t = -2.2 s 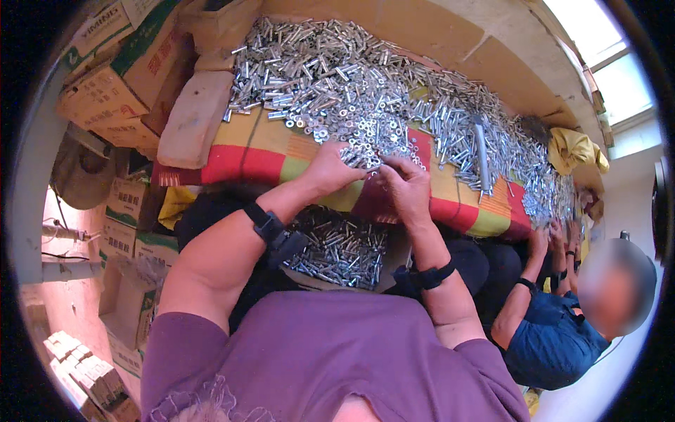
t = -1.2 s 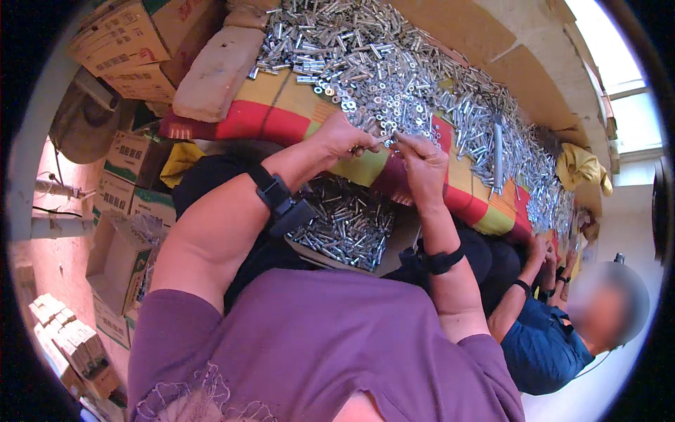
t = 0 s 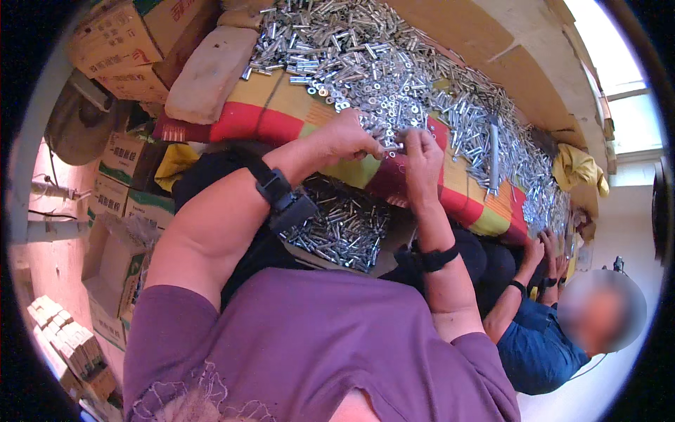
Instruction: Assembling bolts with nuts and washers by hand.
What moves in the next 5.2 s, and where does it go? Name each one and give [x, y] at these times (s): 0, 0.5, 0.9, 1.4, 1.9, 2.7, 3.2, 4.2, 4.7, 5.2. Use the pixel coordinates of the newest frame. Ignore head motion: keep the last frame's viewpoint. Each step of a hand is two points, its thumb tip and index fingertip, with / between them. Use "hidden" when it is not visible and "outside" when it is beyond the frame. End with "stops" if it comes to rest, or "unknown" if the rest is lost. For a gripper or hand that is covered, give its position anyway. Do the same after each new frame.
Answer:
handful of silver bolts: [370, 131] [342, 127] [346, 136] [367, 145] [364, 133] [372, 131] [374, 126] [365, 144] [371, 129] [369, 136]
left hand: [382, 154]/[381, 140] [351, 146]/[350, 139] [362, 142]/[360, 143] [386, 161]/[384, 153] [379, 153]/[378, 144] [386, 149]/[384, 140] [387, 143]/[388, 133] [373, 164]/[370, 158] [378, 142]/[377, 137] [381, 151]/[379, 142]
right hand: [408, 131]/[401, 135] [405, 133]/[400, 131] [382, 146]/[393, 146] [406, 153]/[405, 154] [398, 142]/[392, 145] [403, 144]/[400, 137] [400, 133]/[400, 145] [402, 150]/[408, 151] stops

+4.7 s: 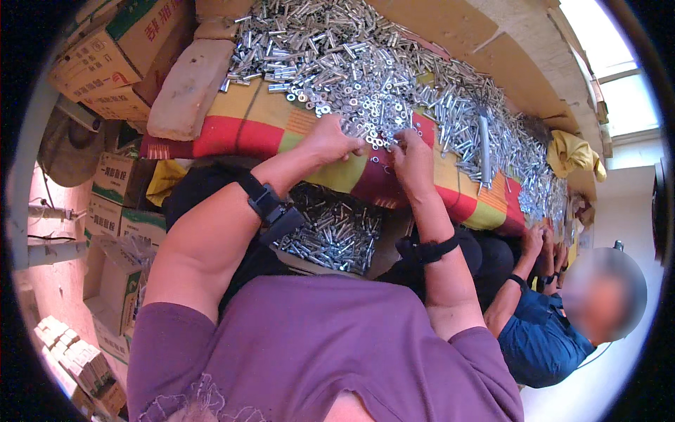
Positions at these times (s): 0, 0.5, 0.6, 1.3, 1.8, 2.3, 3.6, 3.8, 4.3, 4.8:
left hand: [362, 144]/[360, 139] [365, 153]/[362, 143] [365, 157]/[365, 145] [368, 151]/[361, 136] [368, 147]/[364, 135] [375, 146]/[372, 137] [362, 143]/[359, 141] [364, 146]/[360, 143] [363, 157]/[363, 147] [365, 149]/[363, 141]
right hand: [393, 147]/[400, 144] [391, 151]/[397, 148] [390, 151]/[394, 151] [386, 148]/[391, 148] [388, 143]/[384, 140] [386, 139]/[385, 146] [395, 145]/[401, 139] [390, 149]/[398, 142] [379, 149]/[380, 152] [382, 134]/[381, 138]

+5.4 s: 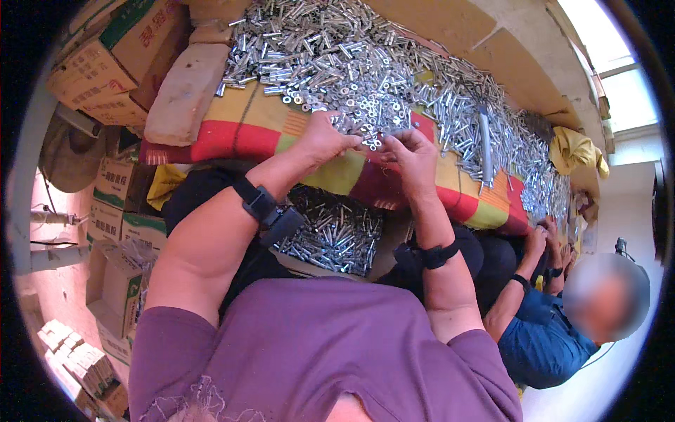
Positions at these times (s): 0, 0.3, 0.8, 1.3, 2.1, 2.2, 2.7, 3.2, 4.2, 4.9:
handful of silver bolts: [346, 126] [349, 130] [355, 132] [340, 149] [347, 139] [349, 139] [339, 128] [347, 135] [346, 155] [355, 133]
left hand: [364, 141]/[359, 133] [365, 144]/[362, 138] [369, 150]/[369, 141] [349, 160]/[348, 154] [362, 153]/[360, 149] [364, 153]/[362, 150] [356, 137]/[353, 135] [364, 145]/[360, 141] [356, 166]/[357, 166] [363, 147]/[359, 144]
right hand: [387, 140]/[388, 139] [382, 141]/[379, 135] [395, 115]/[380, 120] [375, 132]/[372, 127] [379, 144]/[379, 145] [379, 149]/[378, 148] [377, 143]/[378, 137] [380, 145]/[378, 139] [376, 145]/[380, 139] [380, 138]/[388, 136]

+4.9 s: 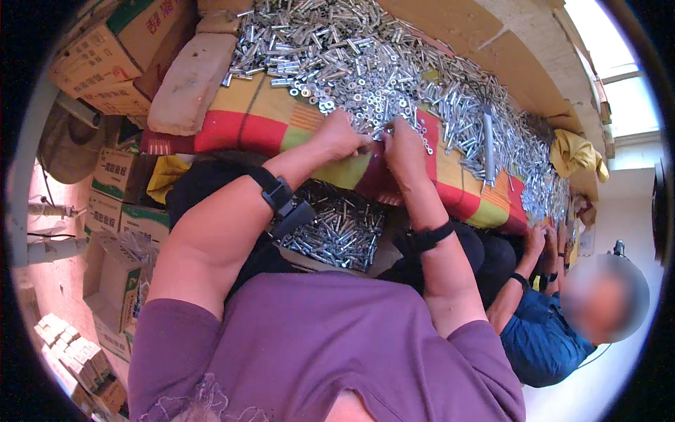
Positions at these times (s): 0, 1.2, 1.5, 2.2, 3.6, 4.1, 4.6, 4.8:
handful of silver bolts: [361, 129] [333, 111] [346, 126] [353, 122] [320, 108] [356, 122] [349, 126] [341, 120]
left hand: [368, 142]/[364, 139] [343, 123]/[340, 116] [362, 140]/[358, 134] [371, 139]/[367, 135] [326, 118]/[314, 113] [370, 134]/[362, 129] [362, 142]/[362, 139] [358, 132]/[358, 130]
right hand: [385, 134]/[393, 132] [364, 141]/[368, 132] [394, 144]/[392, 141] [383, 131]/[383, 139] [382, 138]/[380, 136] [399, 133]/[401, 136] [378, 135]/[377, 139] [380, 150]/[379, 146]

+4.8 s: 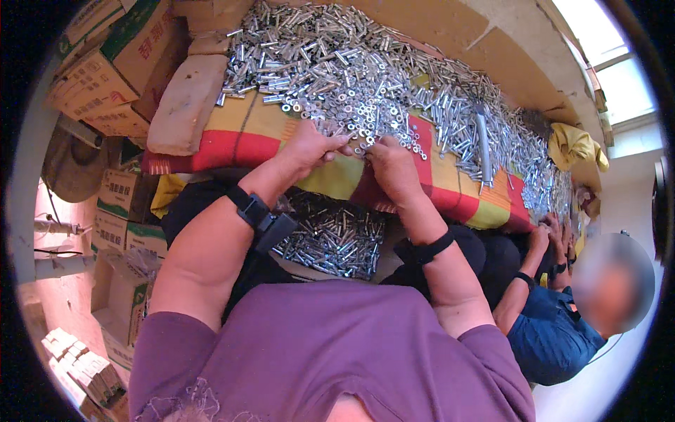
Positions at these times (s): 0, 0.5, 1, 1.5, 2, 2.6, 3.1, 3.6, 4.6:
handful of silver bolts: [331, 131] [337, 133] [357, 143] [376, 141] [322, 154] [329, 140] [330, 147] [320, 138] [318, 129]
left hand: [349, 141]/[349, 139] [361, 145]/[355, 141] [366, 154]/[369, 151] [393, 158]/[379, 148] [342, 161]/[346, 163] [341, 149]/[339, 150] [344, 159]/[341, 156] [341, 151]/[339, 149] [335, 138]/[331, 137]
right hand: [373, 157]/[372, 153] [374, 142]/[375, 141] [384, 151]/[387, 158] [429, 129]/[404, 120] [374, 142]/[374, 139] [364, 154]/[370, 152] [364, 150]/[365, 154] [353, 139]/[349, 146] [355, 138]/[361, 132]

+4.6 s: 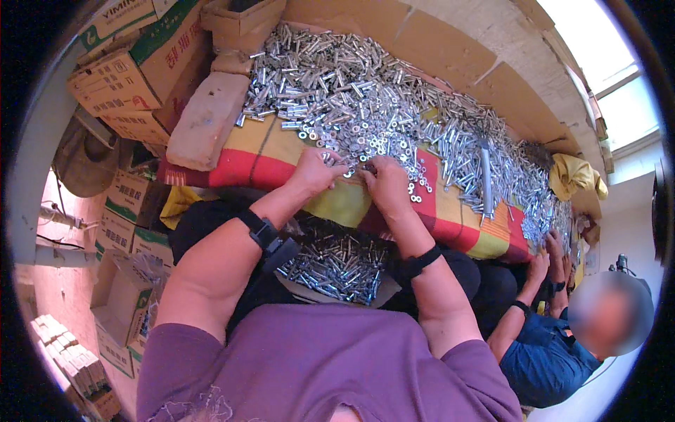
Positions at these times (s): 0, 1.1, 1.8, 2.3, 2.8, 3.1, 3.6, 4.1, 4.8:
handful of silver bolts: [332, 159] [371, 170] [357, 162] [351, 167] [347, 174] [348, 167] [355, 174] [348, 163] [364, 172]
left hand: [348, 169]/[344, 168] [385, 183]/[378, 184] [372, 176]/[366, 175] [359, 170]/[358, 171] [361, 173]/[359, 179] [365, 172]/[360, 175] [367, 186]/[364, 186] [366, 177]/[365, 176] [380, 186]/[377, 186]
right hand: [367, 170]/[372, 165] [395, 181]/[395, 186] [426, 174]/[403, 160] [399, 190]/[393, 179] [392, 181]/[397, 179] [392, 183]/[397, 182] [389, 187]/[390, 187] [378, 177]/[378, 178] [393, 182]/[390, 175]

